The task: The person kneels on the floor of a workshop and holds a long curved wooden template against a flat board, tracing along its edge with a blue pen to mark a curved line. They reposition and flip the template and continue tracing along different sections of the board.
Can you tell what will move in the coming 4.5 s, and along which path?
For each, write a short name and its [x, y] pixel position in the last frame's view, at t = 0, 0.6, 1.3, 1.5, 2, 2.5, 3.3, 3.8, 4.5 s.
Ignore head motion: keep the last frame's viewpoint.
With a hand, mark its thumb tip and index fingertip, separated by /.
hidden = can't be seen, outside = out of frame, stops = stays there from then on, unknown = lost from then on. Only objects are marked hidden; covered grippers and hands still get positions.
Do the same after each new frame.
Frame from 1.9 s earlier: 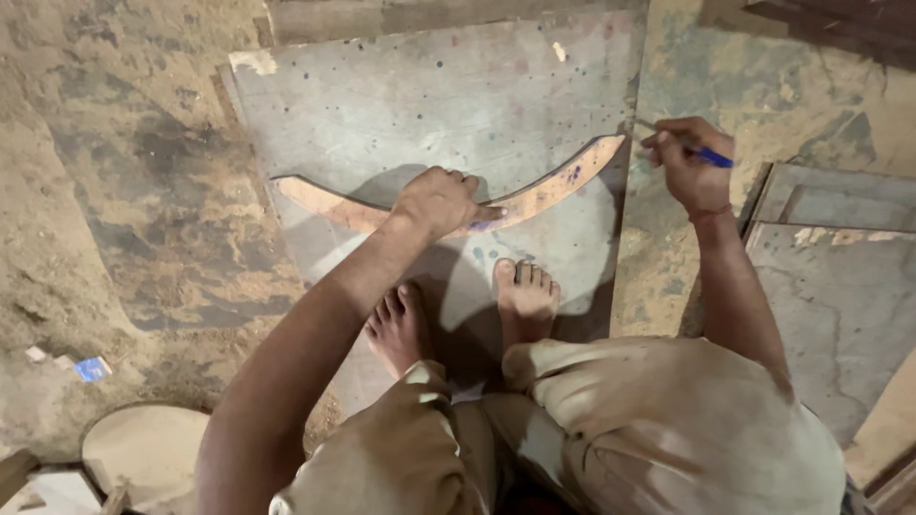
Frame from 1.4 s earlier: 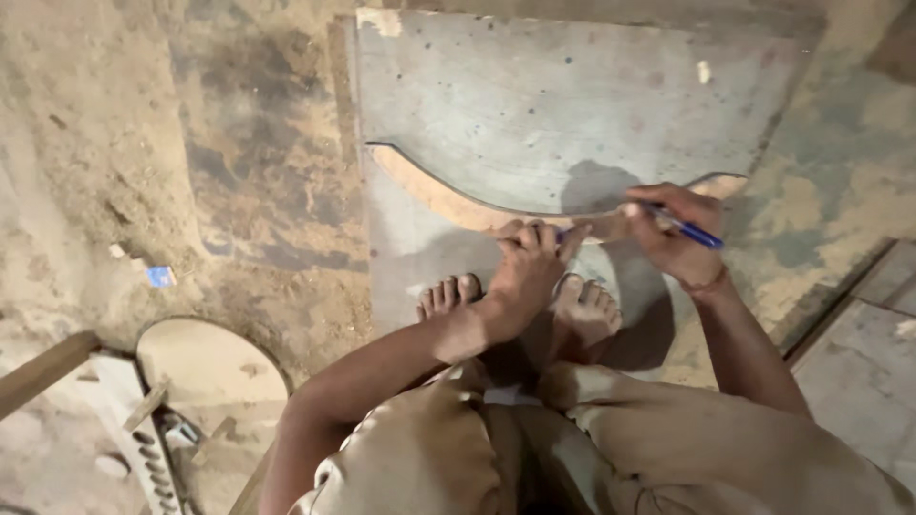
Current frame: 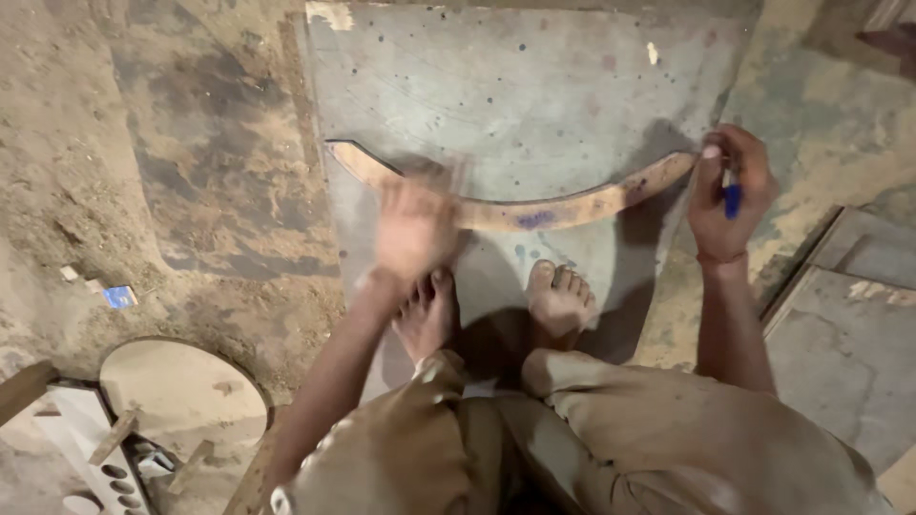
curved wooden template: [508, 216] [508, 224] [501, 261] [502, 261] [512, 255] [513, 258] [502, 261] [511, 258] [509, 258]
blue pen: [730, 183] [691, 210] [685, 245] stops
left hand: [446, 214]/[453, 172] [379, 184]/[321, 149] [382, 230]/[334, 199] [383, 226]/[336, 198] [388, 226]/[329, 189] stops
right hand: [704, 146]/[717, 132] [675, 189]/[704, 167] [667, 223]/[692, 204] [670, 226]/[693, 204] [667, 222]/[695, 200] [667, 225]/[695, 203] stops

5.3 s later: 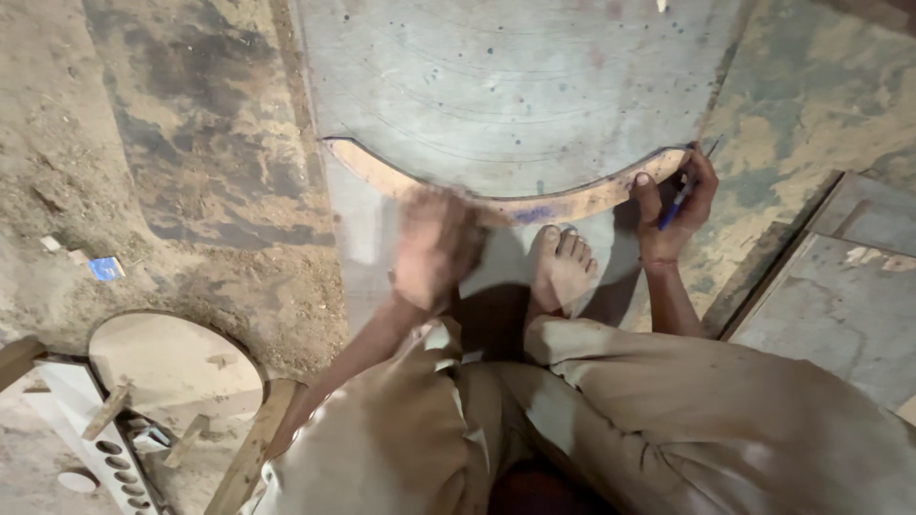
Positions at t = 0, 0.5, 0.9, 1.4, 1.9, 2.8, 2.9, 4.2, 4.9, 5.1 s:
blue pen: [683, 195] [686, 193] [603, 181] [356, 103] [444, 164] [674, 145] [682, 141] [617, 235] [353, 186] [335, 197]
left hand: [468, 225]/[459, 191] [525, 276]/[516, 212] [516, 261]/[514, 208] [520, 249]/[519, 205] [517, 252]/[515, 212] [516, 276]/[515, 217] [512, 274]/[512, 218] [497, 205]/[519, 213] [537, 200]/[530, 185] [525, 193]/[523, 188]
right hand: [644, 177]/[693, 152] [650, 180]/[695, 155] [572, 153]/[571, 127] [338, 119]/[340, 112] [422, 170]/[417, 163] [659, 160]/[656, 158] [663, 157]/[660, 152] [602, 216]/[601, 194] [379, 228]/[359, 202] [334, 192]/[315, 160]

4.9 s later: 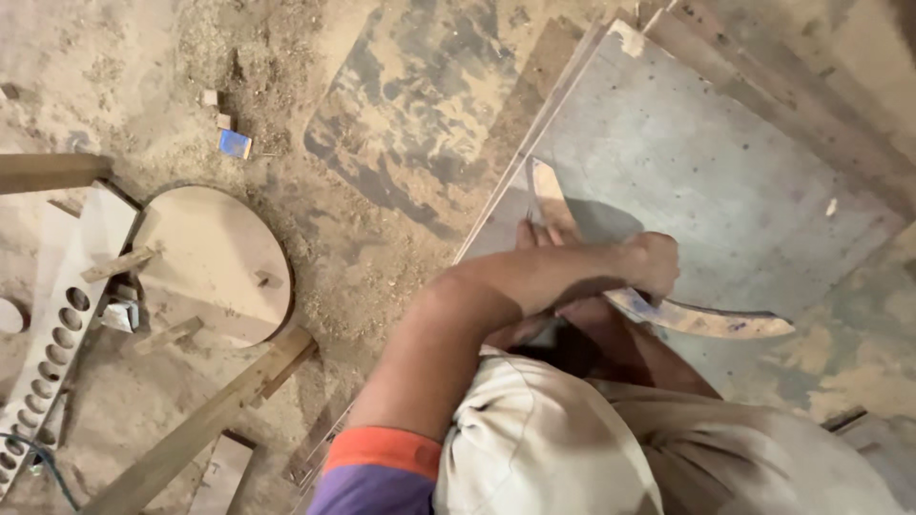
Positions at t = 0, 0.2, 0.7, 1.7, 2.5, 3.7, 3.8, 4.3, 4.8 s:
curved wooden template: [618, 293] [626, 296] [614, 297] [628, 308] [631, 312] [624, 311] [623, 308] [612, 295] [628, 304]
blue pen: [532, 212] [513, 211] [545, 319] [793, 389] [648, 396] [634, 454] [624, 474] [734, 409] [765, 364]
left hand: [648, 304]/[645, 289] [643, 293]/[639, 288] [631, 297]/[626, 290] [629, 287]/[642, 312] [630, 281]/[642, 311] [566, 280]/[585, 269] [530, 216]/[527, 181] [519, 208]/[505, 165] [537, 202]/[527, 154]
right hand: [529, 255]/[529, 226] [513, 207]/[520, 176] [548, 297]/[545, 282] [787, 362]/[792, 359] [652, 379]/[668, 367] [629, 418]/[629, 405] [610, 437]/[612, 423] [741, 387]/[764, 376] [758, 341]/[800, 342]

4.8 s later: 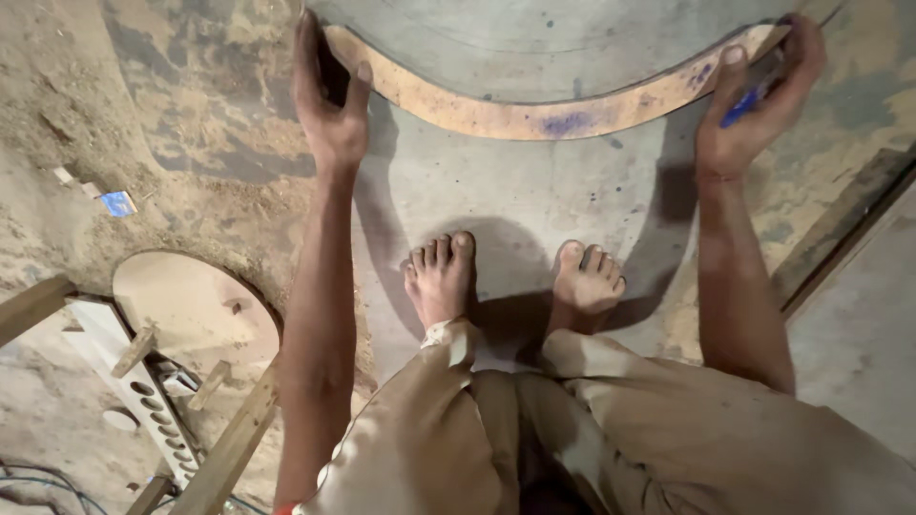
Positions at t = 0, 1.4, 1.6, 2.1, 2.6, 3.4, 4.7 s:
curved wooden template: [537, 122] [536, 165] [538, 162] [541, 163] [535, 163] stops
blue pen: [761, 89] [733, 156] [739, 144] [738, 150] stops
left hand: [360, 66]/[304, 13] [386, 133]/[322, 82] [390, 131]/[327, 81] [388, 128]/[327, 79] [388, 129]/[325, 80] stops
right hand: [738, 61]/[802, 23] [713, 130]/[759, 95] [707, 120]/[761, 86] [714, 125]/[766, 89] [713, 126]/[762, 92] [704, 127]/[763, 94] [698, 128]/[759, 93]

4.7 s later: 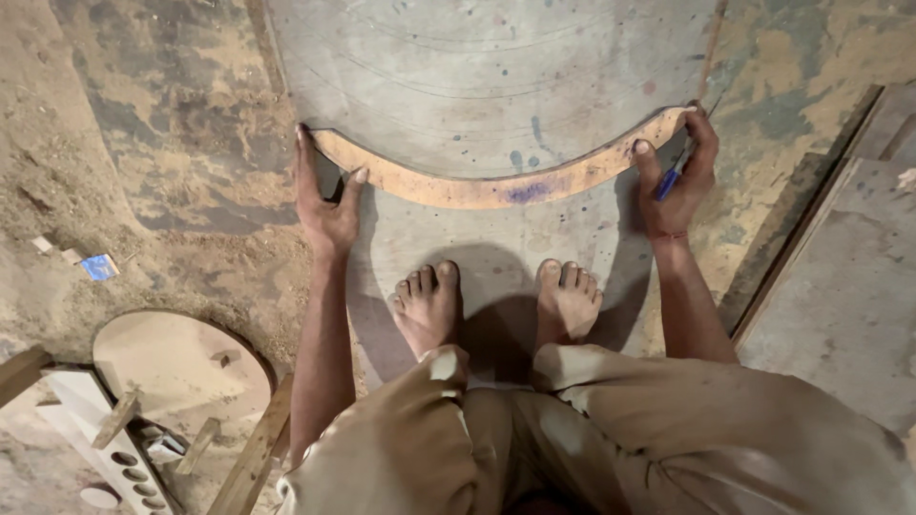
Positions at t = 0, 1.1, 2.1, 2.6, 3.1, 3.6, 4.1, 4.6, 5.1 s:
curved wooden template: [501, 192] [505, 188] [500, 189] [497, 192] [497, 195] [498, 193] [520, 187] [518, 185] [525, 185]
blue pen: [678, 166] [685, 187] [390, 126] [554, 160] [705, 77] [769, 120] [607, 214] [525, 274] [336, 190]
left hand: [363, 170]/[299, 134] [548, 249]/[530, 191] [549, 249]/[526, 198] [540, 254]/[528, 202] [542, 248]/[529, 195] [531, 245]/[528, 197] [505, 198]/[522, 193] [542, 175]/[530, 167] [563, 173]/[546, 159]
right hand: [644, 148]/[690, 115] [669, 146]/[680, 109] [367, 136]/[362, 129] [531, 175]/[530, 169] [682, 103]/[672, 98] [717, 124]/[712, 107] [587, 204]/[593, 166] [510, 269]/[498, 246] [337, 189]/[317, 160]

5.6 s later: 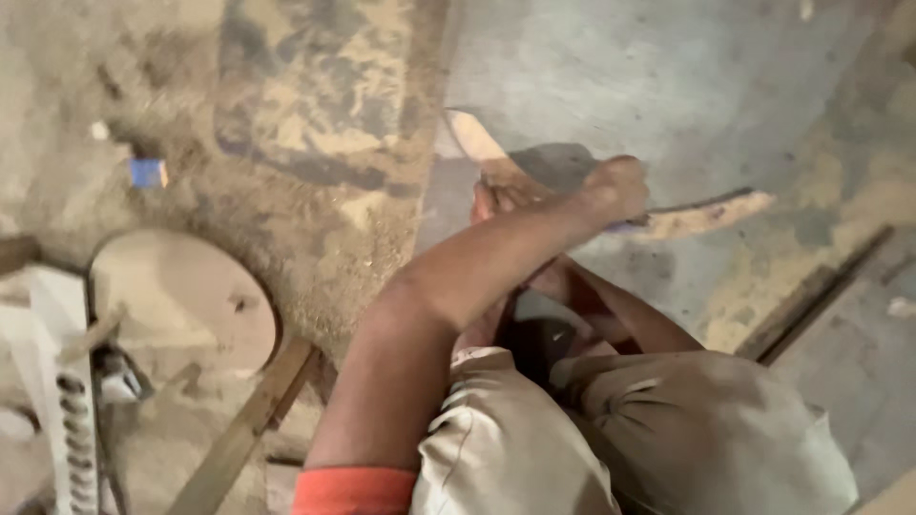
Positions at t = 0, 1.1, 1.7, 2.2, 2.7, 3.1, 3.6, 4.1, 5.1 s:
curved wooden template: [594, 222] [585, 224] [584, 226] [590, 224] [579, 253] stops
blue pen: [490, 196] [795, 256] [705, 278] [753, 237] [746, 270] stops
left hand: [641, 227]/[623, 206] [590, 194]/[632, 225] [595, 197]/[635, 222] [476, 159]/[442, 109] [475, 204]/[431, 151] [476, 204]/[436, 154] [473, 198]/[437, 150] [472, 199]/[435, 153] [472, 205]/[435, 157]
right hand: [483, 217]/[481, 201] [786, 231]/[784, 220] [710, 263]/[709, 254] [743, 216]/[777, 206] [724, 253]/[762, 236] stops

